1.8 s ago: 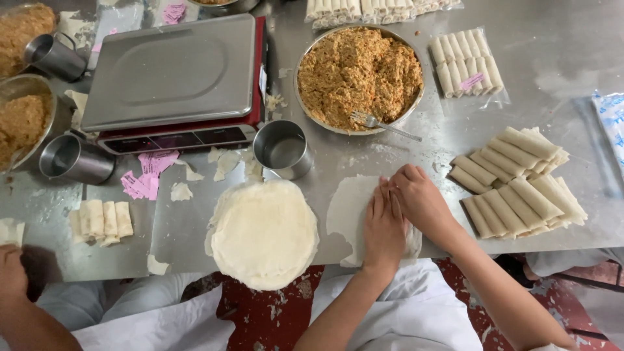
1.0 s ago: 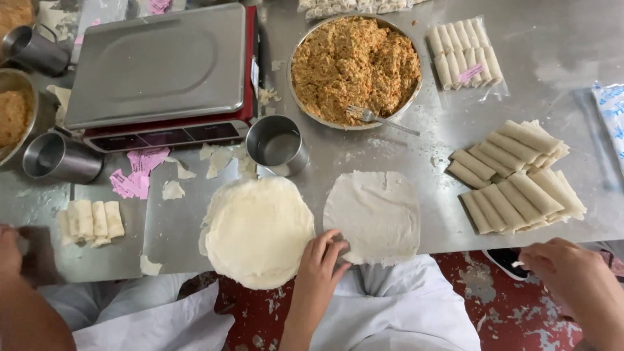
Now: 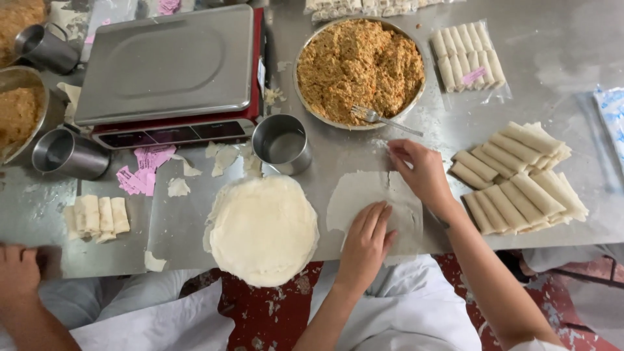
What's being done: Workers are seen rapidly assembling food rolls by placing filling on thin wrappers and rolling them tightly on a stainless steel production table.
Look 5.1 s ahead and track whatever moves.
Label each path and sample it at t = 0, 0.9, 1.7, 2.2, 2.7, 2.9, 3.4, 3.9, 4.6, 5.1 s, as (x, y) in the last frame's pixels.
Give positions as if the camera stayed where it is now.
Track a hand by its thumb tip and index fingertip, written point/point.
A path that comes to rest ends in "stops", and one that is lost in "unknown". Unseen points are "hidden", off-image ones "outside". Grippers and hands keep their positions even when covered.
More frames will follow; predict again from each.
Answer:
metal fork: (384, 120) (384, 120) (384, 120) (382, 122) (363, 82) (365, 101) (382, 120) (401, 147) (405, 227) (379, 118)
left hand: (396, 229)/(390, 208) (385, 215)/(379, 202) (387, 243)/(345, 205) (395, 237)/(382, 206) (401, 261)/(388, 207) (402, 260)/(388, 209) (409, 265)/(392, 209) (390, 249)/(376, 208) (371, 262)/(356, 218) (369, 199)/(362, 189)
right hand: (392, 156)/(389, 147) (244, 164)/(272, 159) (363, 191)/(348, 166) (381, 128)/(393, 115) (376, 75)/(369, 82) (373, 99)/(369, 105) (378, 120)/(376, 119) (405, 150)/(401, 145) (407, 226)/(406, 222) (392, 148)/(374, 129)

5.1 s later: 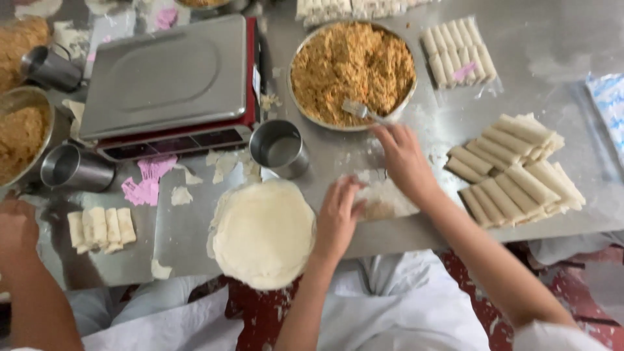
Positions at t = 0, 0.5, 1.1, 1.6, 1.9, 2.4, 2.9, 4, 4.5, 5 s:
thin spring roll wrapper: (380, 198) (375, 207) (376, 202) (378, 201) (372, 197) (372, 192) (371, 186) (366, 174) (386, 242) (396, 243)
left hand: (367, 197)/(360, 188) (373, 236)/(372, 209) (360, 209)/(363, 202) (349, 211)/(342, 223) (371, 211)/(347, 196) (381, 221)/(372, 201) (368, 202)/(370, 191) (358, 176)/(360, 172) (379, 252)/(383, 233) (383, 245)/(387, 236)
right hand: (388, 146)/(369, 128) (403, 223)/(391, 208) (396, 203)/(396, 206) (407, 202)/(420, 208) (392, 211)/(405, 185) (381, 214)/(376, 205) (385, 192)/(380, 186) (375, 170)/(367, 166) (400, 247)/(386, 232) (397, 254)/(384, 220)

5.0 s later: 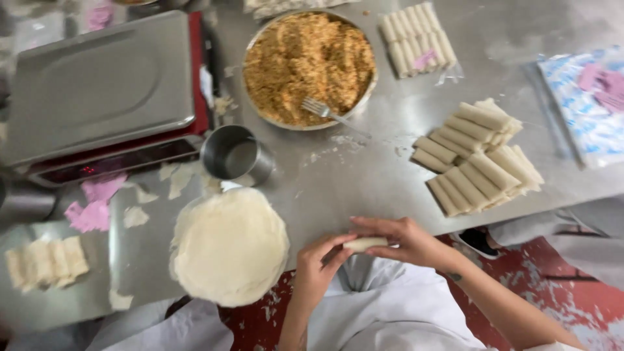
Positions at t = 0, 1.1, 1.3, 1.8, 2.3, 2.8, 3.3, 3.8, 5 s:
thin spring roll wrapper: (366, 244) (423, 203) (443, 198) stops
thin spring roll wrapper: (231, 247) (230, 245) (233, 242) (305, 225) (327, 227) (341, 230) (343, 230) (348, 224) (353, 237)
left hand: (352, 250)/(356, 239) (266, 277)/(261, 267) (246, 267)/(248, 268) (331, 236)/(333, 238) (324, 228)/(323, 225) (343, 217)/(333, 206) (323, 209)/(321, 209) (317, 216)/(316, 204) (330, 221)/(318, 221)
right hand: (367, 255)/(352, 222) (405, 200)/(405, 189) (328, 245)/(322, 238) (348, 231)/(342, 203) (363, 219)/(359, 209) (355, 216)/(352, 204) (366, 201)/(364, 197) (378, 199)/(373, 198) (371, 209)/(370, 202)

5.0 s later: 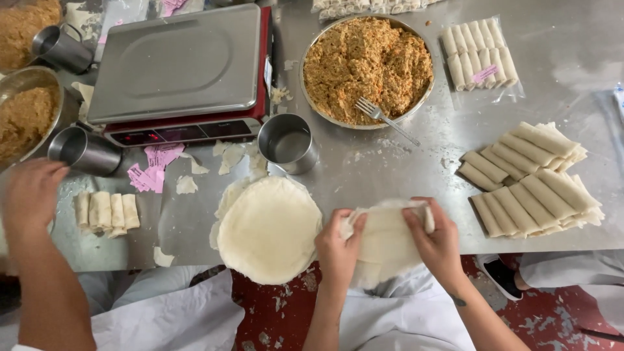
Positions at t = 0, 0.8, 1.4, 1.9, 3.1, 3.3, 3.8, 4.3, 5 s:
thin spring roll wrapper: (386, 239) (190, 313) (369, 270) (386, 222) (376, 221) (377, 218) (381, 219) stops
left hand: (367, 218)/(355, 217) (193, 322)/(186, 304) (369, 289)/(370, 281) (351, 201)/(346, 185) (391, 256)/(351, 210) (390, 252)/(348, 210) (394, 256)/(347, 209) (393, 218)/(371, 188) (397, 221)/(375, 193)
right hand: (409, 214)/(410, 207) (306, 221)/(312, 172) (383, 280)/(370, 234) (415, 199)/(414, 176) (375, 207)/(360, 181) (383, 187)/(370, 159) (393, 200)/(382, 171) (412, 119)/(413, 120) (394, 119)/(392, 116)

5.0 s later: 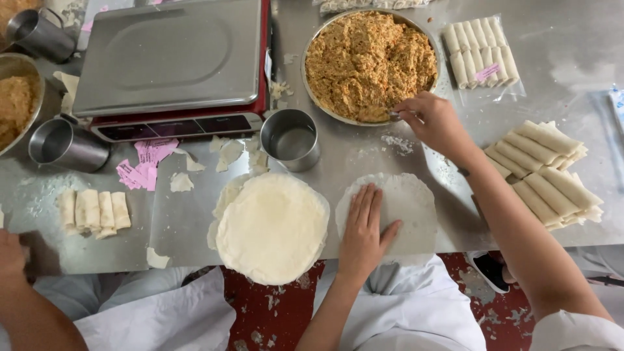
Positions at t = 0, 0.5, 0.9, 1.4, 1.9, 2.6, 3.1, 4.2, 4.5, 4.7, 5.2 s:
metal fork: (400, 114) (417, 233) (414, 231) (427, 111) (418, 125) (408, 235) (395, 119) stops
thin spring roll wrapper: (389, 217) (387, 216) (386, 218) (388, 218) (388, 216) (385, 218) (397, 205) (389, 206) (387, 210) (386, 210) (384, 197)
left hand: (402, 220)/(380, 191) (388, 255)/(367, 215) (371, 267)/(366, 223) (380, 256)/(375, 253) (384, 257)/(378, 247) (394, 257)/(369, 215) (381, 206)/(378, 194) (372, 221)/(377, 215) (361, 235)/(335, 233) (356, 230)/(353, 237) (396, 236)/(383, 211)
right hand: (398, 117)/(395, 114) (428, 237)/(415, 233) (420, 230)/(418, 226) (447, 112)/(434, 115) (427, 123)/(430, 130) (411, 234)/(406, 232) (407, 142)/(390, 123) (406, 213)/(406, 214) (423, 218)/(441, 216) (414, 219)/(430, 215) (398, 231)/(390, 223)

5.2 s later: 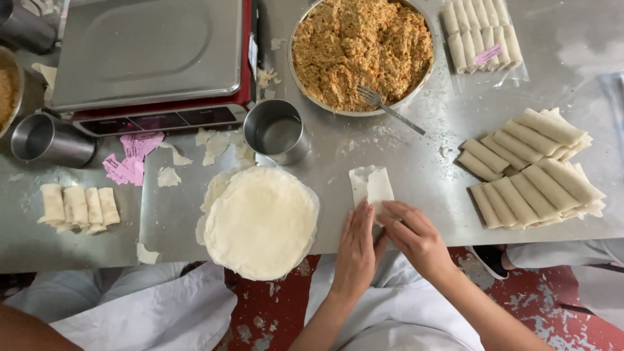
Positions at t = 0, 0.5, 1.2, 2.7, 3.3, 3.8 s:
thin spring roll wrapper: (372, 193) (373, 195) (373, 184) (389, 237) (452, 164) (457, 173)
left hand: (387, 232)/(372, 208) (371, 210)/(369, 201) (362, 184)/(362, 174) (373, 242)/(377, 229) (324, 240)/(316, 219) (297, 240)/(293, 238)
right hand: (388, 228)/(380, 219) (388, 205)/(386, 199) (376, 174)/(369, 160) (394, 252)/(382, 217) (455, 176)/(471, 136) (336, 224)/(329, 210)

